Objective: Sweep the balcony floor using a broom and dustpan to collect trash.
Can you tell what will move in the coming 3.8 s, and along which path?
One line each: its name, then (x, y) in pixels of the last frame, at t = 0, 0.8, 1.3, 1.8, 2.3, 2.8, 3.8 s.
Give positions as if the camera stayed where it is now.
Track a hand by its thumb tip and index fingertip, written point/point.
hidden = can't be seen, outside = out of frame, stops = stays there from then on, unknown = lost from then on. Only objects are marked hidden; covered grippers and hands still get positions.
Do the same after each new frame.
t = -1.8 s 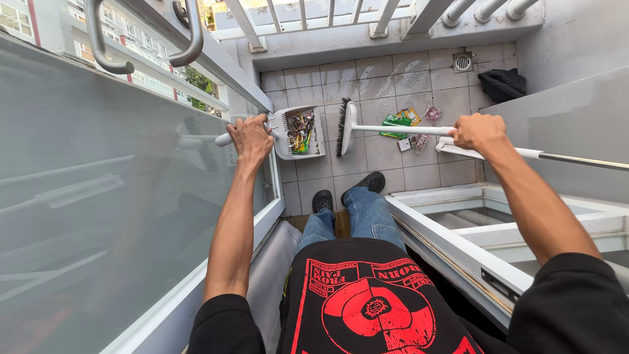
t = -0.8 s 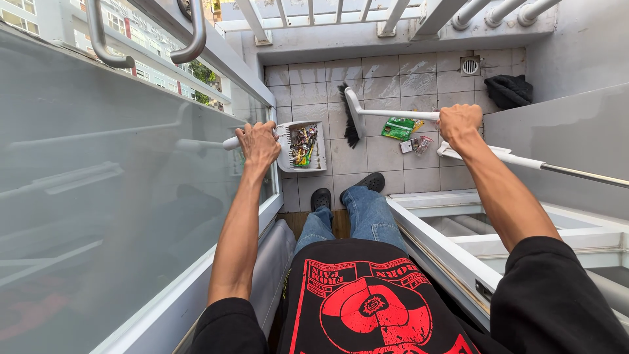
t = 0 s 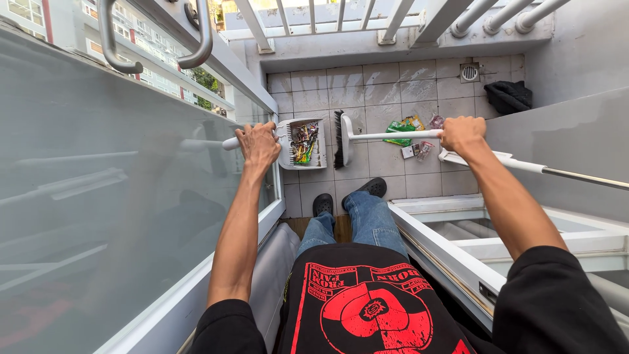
white broom with black bristles: (374, 136) (392, 106) (412, 94) (399, 83) (388, 81) (389, 126) (365, 95)
white long-handled dustpan: (299, 144) (303, 152) (306, 139) (312, 123) (317, 119) (308, 137) (304, 144)
left hand: (274, 138)/(274, 133) (280, 141)/(277, 138) (283, 136)/(280, 131) (284, 130)/(281, 126) (284, 133)/(280, 127) (280, 140)/(275, 136) (275, 155)/(270, 148)
right hand: (438, 137)/(448, 136) (460, 118)/(474, 122) (467, 121)/(475, 131) (440, 116)/(437, 117) (423, 128)/(420, 126) (433, 168)/(434, 157) (413, 125)/(412, 115)

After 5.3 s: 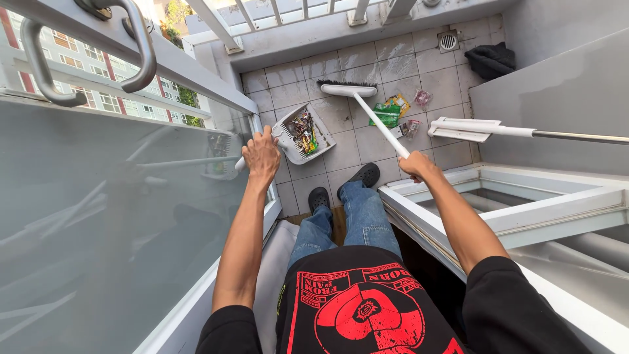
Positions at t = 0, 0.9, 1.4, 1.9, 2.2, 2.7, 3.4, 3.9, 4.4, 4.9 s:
white broom with black bristles: (369, 111) (356, 134) (342, 145) (359, 124) (358, 132) (332, 159) (343, 141) (344, 155) (313, 170) (331, 145)
white long-handled dustpan: (300, 136) (304, 136) (302, 145) (294, 151) (288, 159) (286, 159) (284, 161) (277, 164) stops
left hand: (276, 139)/(269, 135) (269, 145)/(268, 133) (268, 147)/(267, 136) (262, 155)/(257, 144) (254, 154)/(253, 146) (254, 154)/(255, 143) (249, 156)/(250, 146) (245, 157)/(248, 147) (247, 153)/(250, 145) (248, 154)/(244, 141)
right hand: (398, 157)/(407, 171) (400, 204)/(400, 200) (402, 199)/(404, 199) (409, 186)/(414, 187) (389, 203)/(392, 204) (377, 229)/(378, 228) (394, 209)/(398, 210) (377, 229)/(378, 230) (359, 234)/(360, 233) (379, 219)/(383, 220)

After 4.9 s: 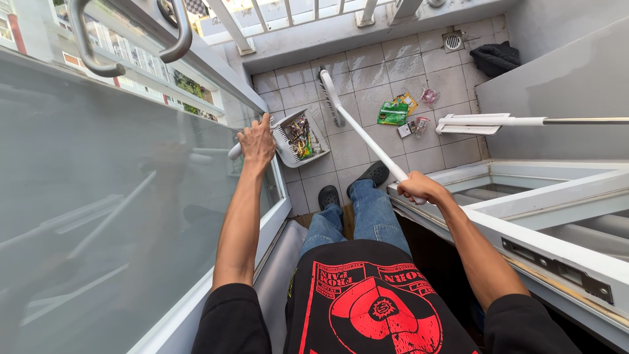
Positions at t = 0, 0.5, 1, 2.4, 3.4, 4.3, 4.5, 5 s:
white broom with black bristles: (351, 120) (383, 111) (421, 88) (418, 84) (400, 96) (374, 118) (377, 111) (402, 96)
white long-handled dustpan: (297, 139) (300, 133) (320, 117) (368, 84) (351, 110) (342, 115) stops
green snack wrapper: (393, 114) (393, 114) (393, 114) (396, 101) (340, 125) (331, 130) stops
yellow snack wrapper: (406, 103) (406, 103) (406, 103) (419, 85) (372, 112) (353, 128) (350, 128) (348, 127)
left hand: (270, 130)/(267, 118) (273, 132)/(270, 122) (274, 118)/(271, 107) (338, 91)/(335, 78) (320, 114)/(319, 102) (315, 121)/(313, 107) stops
right hand: (400, 192)/(404, 193) (420, 182)/(423, 184) (443, 159)/(445, 161) (439, 157)/(439, 160) (434, 163)/(435, 164) (418, 180)/(419, 178) (425, 171)/(432, 169) (426, 169)/(428, 169)

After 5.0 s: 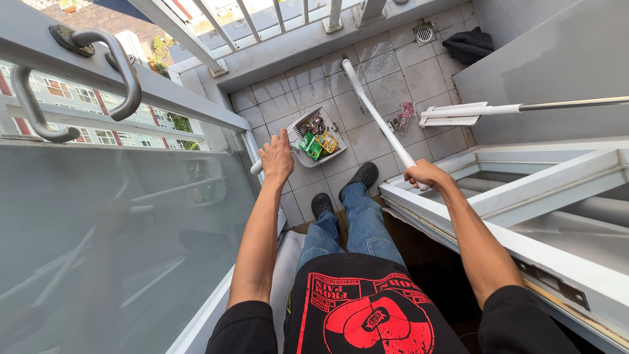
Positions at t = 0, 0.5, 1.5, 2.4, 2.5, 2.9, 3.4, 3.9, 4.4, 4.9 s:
white broom with black bristles: (371, 109) (358, 122) (328, 142) (375, 142) (367, 146) (337, 162) (321, 152) (346, 139) (315, 167) (322, 134)
white long-handled dustpan: (314, 138) (306, 137) (286, 141) (285, 150) (283, 154) (282, 154) (279, 156) (278, 158) (276, 161) (276, 174)
green snack wrapper: (311, 147) (303, 145) (285, 148) (282, 157) (281, 161) (278, 160) (278, 164) (278, 166) (278, 167) (280, 180)
yellow snack wrapper: (327, 142) (319, 141) (296, 141) (295, 149) (293, 154) (291, 153) (281, 145) (282, 149) (278, 150) (274, 164)
left hand: (288, 148)/(284, 131) (270, 142)/(270, 131) (253, 147)/(254, 133) (250, 156)/(249, 144) (248, 158)/(247, 146) (245, 161)/(251, 150) (244, 165)/(249, 156) (243, 169)/(248, 159) (243, 170)/(247, 159) (247, 182)/(242, 169)
right hand: (405, 178)/(408, 178) (394, 186)/(399, 186) (398, 195)/(400, 192) (404, 208)/(407, 207) (398, 219)/(399, 217) (372, 231)/(373, 230) (379, 211)/(379, 207) (383, 209)/(386, 209) (363, 227)/(364, 223) (378, 189)/(382, 188)

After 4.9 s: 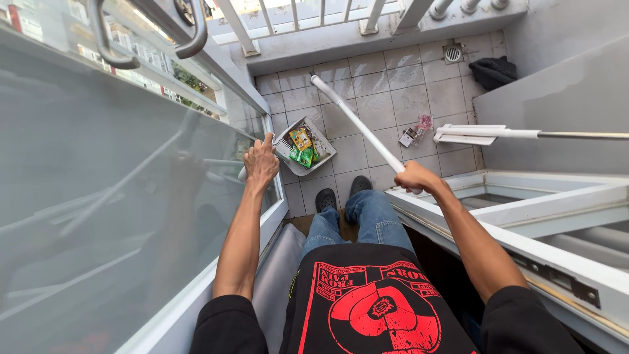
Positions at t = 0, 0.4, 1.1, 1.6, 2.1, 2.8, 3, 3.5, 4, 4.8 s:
white broom with black bristles: (353, 118) (351, 99) (365, 121) (385, 119) (373, 121) (388, 101) (392, 94) (393, 79) (375, 111) (382, 127)
white long-handled dustpan: (302, 147) (305, 156) (317, 172) (314, 157) (309, 149) (312, 148) (310, 142) (307, 125) (307, 125) (302, 131)
green snack wrapper: (303, 155) (306, 165) (318, 182) (315, 167) (308, 159) (311, 157) (309, 151) (307, 136) (304, 135) (299, 140)
yellow snack wrapper: (301, 139) (303, 147) (317, 163) (311, 149) (311, 138) (314, 137) (310, 133) (307, 116) (308, 116) (303, 122)
left hand: (273, 149)/(271, 135) (274, 165)/(270, 154) (276, 181)/(273, 167) (274, 177)/(268, 165) (275, 167)/(273, 154) (275, 159)/(273, 148) (277, 154)/(275, 146) (273, 140)/(270, 129) (271, 130)/(268, 118) (269, 127)/(268, 116)
right hand: (397, 182)/(400, 182) (396, 142)/(406, 142) (433, 132)/(447, 129) (456, 117)/(471, 115) (443, 111)/(455, 106) (455, 97)/(472, 96) (464, 84)/(484, 81) (448, 94)/(462, 102) (409, 156)/(411, 151) (430, 156)/(431, 168)

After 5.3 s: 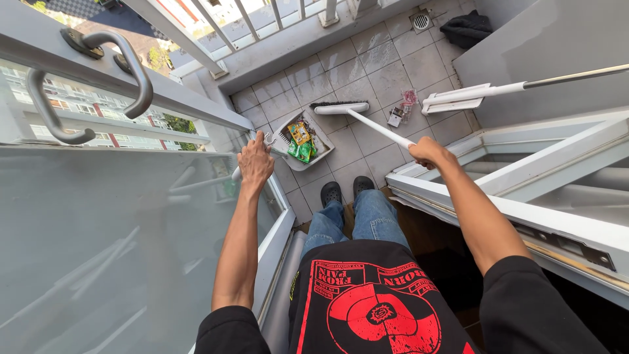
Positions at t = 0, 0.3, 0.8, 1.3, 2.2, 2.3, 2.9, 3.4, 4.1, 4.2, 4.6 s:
white broom with black bristles: (367, 121) (364, 121) (364, 123) (381, 125) (372, 117) (376, 117) (368, 105) (371, 123) (372, 107) (369, 106) (368, 120)
left hand: (268, 149)/(263, 139) (261, 153)/(249, 135) (262, 156)/(251, 142) stops
right hand: (409, 147)/(417, 160) (403, 161)/(413, 158) (409, 159)/(406, 160) (434, 154)/(434, 142) (427, 148)/(423, 137) (431, 147)/(427, 135) (424, 139)/(417, 129) (425, 160)/(423, 146) (433, 141)/(429, 133) (419, 143)/(413, 135) (412, 162)/(412, 152)

